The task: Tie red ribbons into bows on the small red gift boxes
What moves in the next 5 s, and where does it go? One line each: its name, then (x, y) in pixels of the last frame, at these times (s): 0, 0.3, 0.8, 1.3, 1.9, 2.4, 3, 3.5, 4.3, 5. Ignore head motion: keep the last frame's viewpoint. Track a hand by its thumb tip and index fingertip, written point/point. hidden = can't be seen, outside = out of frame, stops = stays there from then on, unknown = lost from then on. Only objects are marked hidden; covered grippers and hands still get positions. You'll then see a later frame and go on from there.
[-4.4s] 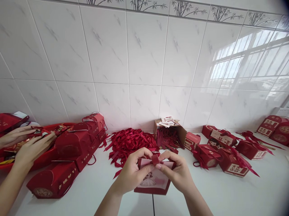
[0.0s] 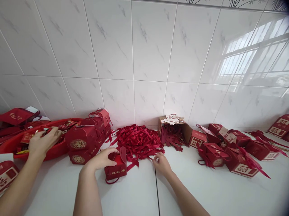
dark red gift box with cord handles: hidden (127, 168) (141, 177) (147, 178) (147, 178) (147, 179) (147, 178) (146, 179) (154, 171) (154, 174)
red satin ribbon: (151, 157) (159, 148) (187, 165) (182, 173) (172, 186) (171, 187) (167, 185) (170, 162) (196, 164) (164, 174)
right hand: (154, 159)/(154, 162) (172, 141)/(167, 143) (263, 150)/(254, 147) (169, 157)/(169, 153) (158, 168)/(160, 163) (158, 167)/(160, 162) (155, 161)/(151, 155) (181, 155)/(182, 155) (276, 153)/(271, 156) (152, 154)/(150, 162)

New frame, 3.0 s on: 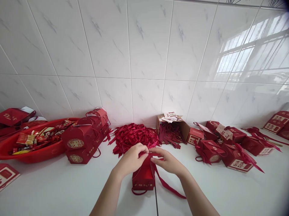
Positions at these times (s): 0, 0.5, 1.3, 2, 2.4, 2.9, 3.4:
dark red gift box with cord handles: (144, 176) (143, 176) (151, 168) stops
red satin ribbon: (163, 182) (166, 159) (192, 160) (162, 171) (158, 168) (145, 152) (151, 156)
left hand: (147, 153)/(148, 158) (145, 172)/(141, 154) (141, 155)/(146, 147) (144, 153)/(142, 156) (144, 153)/(144, 156) (129, 135)/(130, 138) (142, 153)/(141, 151)
right hand: (152, 159)/(148, 153) (177, 152)/(178, 152) (267, 148)/(262, 151) (149, 152)/(148, 160) (148, 153)/(146, 160) (157, 147)/(156, 150) (160, 165)/(164, 165)

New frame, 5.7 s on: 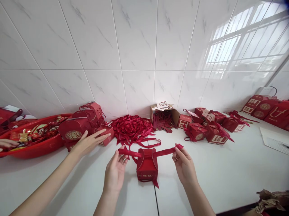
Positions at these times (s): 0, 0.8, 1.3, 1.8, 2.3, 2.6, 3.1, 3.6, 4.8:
dark red gift box with cord handles: (147, 166) (147, 166) (147, 166) (147, 166) (147, 166) (147, 166) (144, 169) (144, 168) (152, 183)
red satin ribbon: (148, 154) (147, 151) (146, 148) (146, 146) (146, 140) (146, 157) (145, 160) (145, 160) (147, 163)
right hand: (176, 148)/(177, 148) (160, 127)/(156, 131) (152, 130)/(149, 128) (150, 141)/(142, 142) (161, 140)/(154, 135) (183, 153)/(182, 158) (154, 165)/(153, 149) (147, 165)/(146, 151) (160, 155)/(160, 162)

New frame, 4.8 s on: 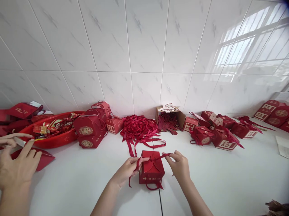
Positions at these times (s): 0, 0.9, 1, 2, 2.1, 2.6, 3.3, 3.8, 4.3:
dark red gift box with cord handles: (151, 169) (151, 169) (151, 169) (151, 169) (151, 169) (151, 169) (160, 180) (187, 177) (192, 184)
red satin ribbon: (152, 160) (153, 167) (155, 169) (157, 172) (157, 171) (157, 171) (159, 172) (190, 172) (193, 176)
left hand: (144, 158)/(148, 165) (148, 172)/(155, 172) (150, 173)/(157, 175) (145, 167)/(146, 172) (147, 166)/(146, 173) (146, 166)/(144, 173) (146, 165)/(147, 160) (142, 172)/(144, 160) (159, 194)/(167, 176)
right hand: (165, 154)/(165, 162) (155, 171)/(157, 175) (159, 174)/(160, 175) (173, 174)/(173, 175) (171, 172)/(172, 172) (173, 173)/(175, 176) (167, 195)/(163, 161) (196, 188)/(191, 163) (201, 195)/(195, 166)

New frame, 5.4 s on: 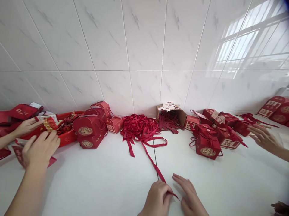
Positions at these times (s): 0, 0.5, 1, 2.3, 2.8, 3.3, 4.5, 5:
small red gift box with rounded flaps: (115, 124) (115, 124) (115, 124) (137, 181) (141, 174) (144, 173) (144, 174) (142, 178)
red satin ribbon: (158, 171) (157, 171) hidden hidden (166, 185) (159, 187) (151, 179) (150, 209)
left hand: (170, 196)/(175, 198) (133, 140)/(130, 132) (117, 129)/(114, 127) (138, 174)/(125, 172) (142, 168)/(131, 161) (142, 171)/(146, 168) (143, 168)/(149, 166) (144, 159)/(150, 159)
right hand: (180, 197)/(172, 179) (170, 189)/(168, 196) unknown

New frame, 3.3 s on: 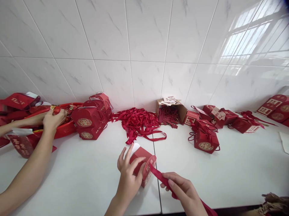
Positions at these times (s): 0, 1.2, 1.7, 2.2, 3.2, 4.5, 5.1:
small red gift box with rounded flaps: (143, 164) (144, 165) (142, 169) (140, 167) (143, 171) (145, 175) (147, 171)
red satin ribbon: (163, 178) (157, 170) (158, 195) (180, 181) (148, 170) (148, 164) (153, 164)
left hand: (141, 163)/(145, 159) (142, 160)/(148, 158) (144, 151)/(150, 151) (126, 154)/(126, 156) (131, 156)/(129, 151) (132, 155)/(130, 166) (131, 157)/(130, 160)
right hand: (169, 178)/(162, 176) (163, 172)/(156, 169) (151, 162)/(147, 156) (216, 174)/(212, 183) (142, 157)/(147, 168) (142, 157)/(146, 167) (159, 166)/(160, 169)

